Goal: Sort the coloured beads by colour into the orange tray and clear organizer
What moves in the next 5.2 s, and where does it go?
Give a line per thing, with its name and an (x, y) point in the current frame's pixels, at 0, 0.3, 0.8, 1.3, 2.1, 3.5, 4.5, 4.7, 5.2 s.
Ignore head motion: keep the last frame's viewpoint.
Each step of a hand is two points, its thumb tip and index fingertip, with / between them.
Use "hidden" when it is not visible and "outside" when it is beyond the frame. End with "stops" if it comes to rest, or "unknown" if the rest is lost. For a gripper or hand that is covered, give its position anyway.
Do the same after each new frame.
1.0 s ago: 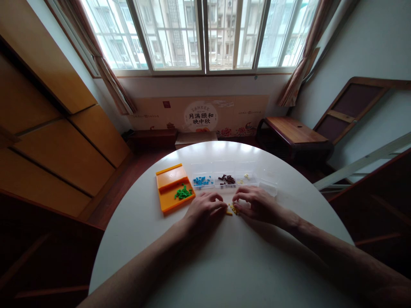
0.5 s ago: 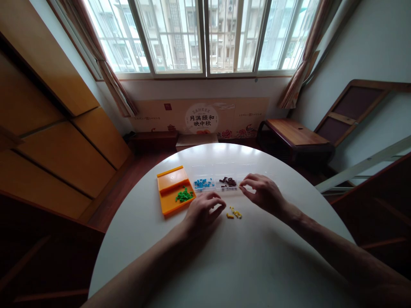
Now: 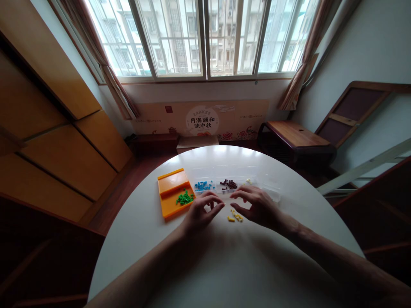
left hand: (224, 204)/(224, 206) (224, 205)/(224, 206) (224, 204)/(225, 206) (225, 208)/(227, 208) (226, 217)/(229, 216) stops
right hand: (233, 204)/(232, 200) (226, 207)/(226, 205) (240, 188)/(239, 191) (244, 196)/(241, 198) (235, 213)/(235, 214) (243, 221)/(243, 215) (244, 214)/(242, 215) (248, 204)/(247, 205) (248, 193)/(247, 193)

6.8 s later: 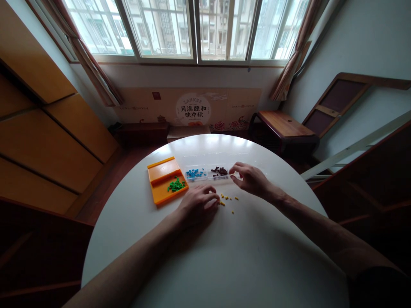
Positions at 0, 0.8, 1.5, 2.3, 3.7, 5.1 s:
left hand: (216, 201)/(219, 202) (217, 201)/(219, 202) (217, 200)/(219, 202) (216, 201)/(219, 202) (217, 198)/(219, 197) (231, 183)/(231, 183)
right hand: (233, 177)/(231, 177) (228, 196)/(227, 197) (229, 198)/(227, 198) (235, 169)/(234, 169) (260, 177)/(259, 178) (255, 182)/(254, 188)

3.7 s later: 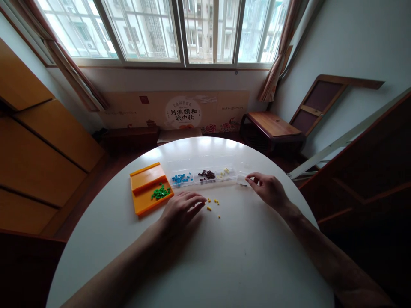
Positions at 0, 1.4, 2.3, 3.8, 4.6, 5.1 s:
left hand: (203, 205)/(205, 204) (217, 188)/(217, 188) (207, 209)/(208, 211) (204, 205)/(203, 208) stops
right hand: (247, 180)/(247, 180) (241, 186)/(241, 191) (220, 202)/(219, 203) (220, 200)/(219, 203) (244, 182)/(239, 182) (222, 215)/(221, 217)

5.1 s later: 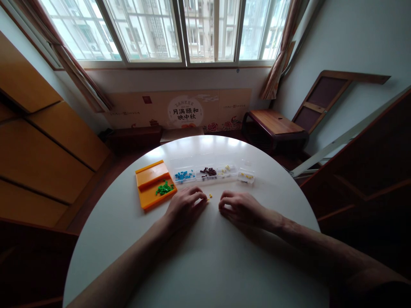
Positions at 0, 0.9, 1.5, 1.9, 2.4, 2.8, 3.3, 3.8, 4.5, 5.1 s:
small yellow bead: (220, 210) (244, 173) hidden hidden hidden hidden hidden hidden hidden hidden
left hand: (205, 200)/(205, 201) (207, 198)/(207, 200) (239, 171)/(240, 174) (224, 180)/(225, 181) (209, 195)/(211, 195) (209, 194)/(209, 196) (210, 187)/(209, 189) (235, 174)/(234, 173) (221, 183)/(220, 184) (214, 193)/(214, 196)
right hand: (223, 209)/(221, 211) (247, 175)/(246, 176) (255, 170)/(252, 174) (250, 172)/(249, 177) (245, 180)/(244, 183) (245, 179)/(244, 183) (246, 179)/(246, 182) (251, 175)/(249, 182) (250, 174)/(249, 181) (240, 186)/(239, 187)

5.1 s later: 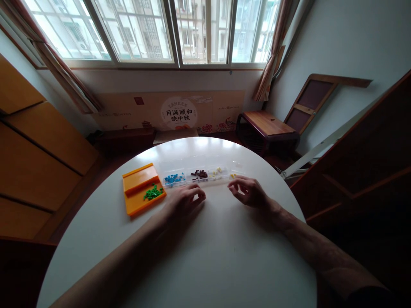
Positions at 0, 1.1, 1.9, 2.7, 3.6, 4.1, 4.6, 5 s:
left hand: (205, 196)/(205, 199) (214, 200)/(215, 199) (195, 210)/(197, 209) (192, 215)/(196, 211) (135, 184)/(120, 179) (129, 187)/(116, 178) (113, 187)/(116, 181) (113, 195)/(113, 190)
right hand: (231, 189)/(230, 189) (237, 175)/(236, 176) (236, 180)/(235, 182) (207, 202)/(200, 203) (210, 204)/(203, 203) stops

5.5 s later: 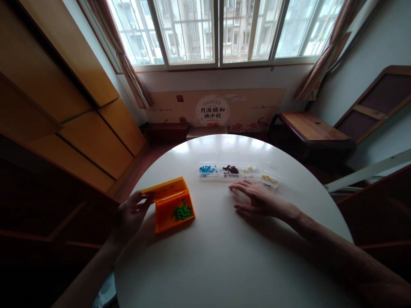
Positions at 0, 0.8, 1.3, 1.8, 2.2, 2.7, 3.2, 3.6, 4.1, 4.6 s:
orange plastic box with lid: (172, 205) (233, 198) (232, 201) (234, 200) (239, 201) (245, 203) (273, 208) (286, 205) (282, 204) (282, 204)
left hand: (156, 196)/(153, 193) (217, 194)/(224, 190) (221, 214)/(227, 193) (220, 211)/(226, 189) (228, 212)/(232, 184) (238, 225)/(240, 186) (263, 228)/(268, 189) (276, 226)/(278, 186) (214, 182)/(213, 166) (198, 165)/(193, 157)
right hand: (237, 208)/(229, 190) (256, 211)/(248, 186) (249, 215)/(238, 201) (244, 222)/(244, 197) (257, 214)/(257, 198) (270, 188)/(285, 163) (287, 190)/(291, 173) (287, 225)/(284, 195) (280, 219)/(275, 194) (219, 213)/(214, 201)

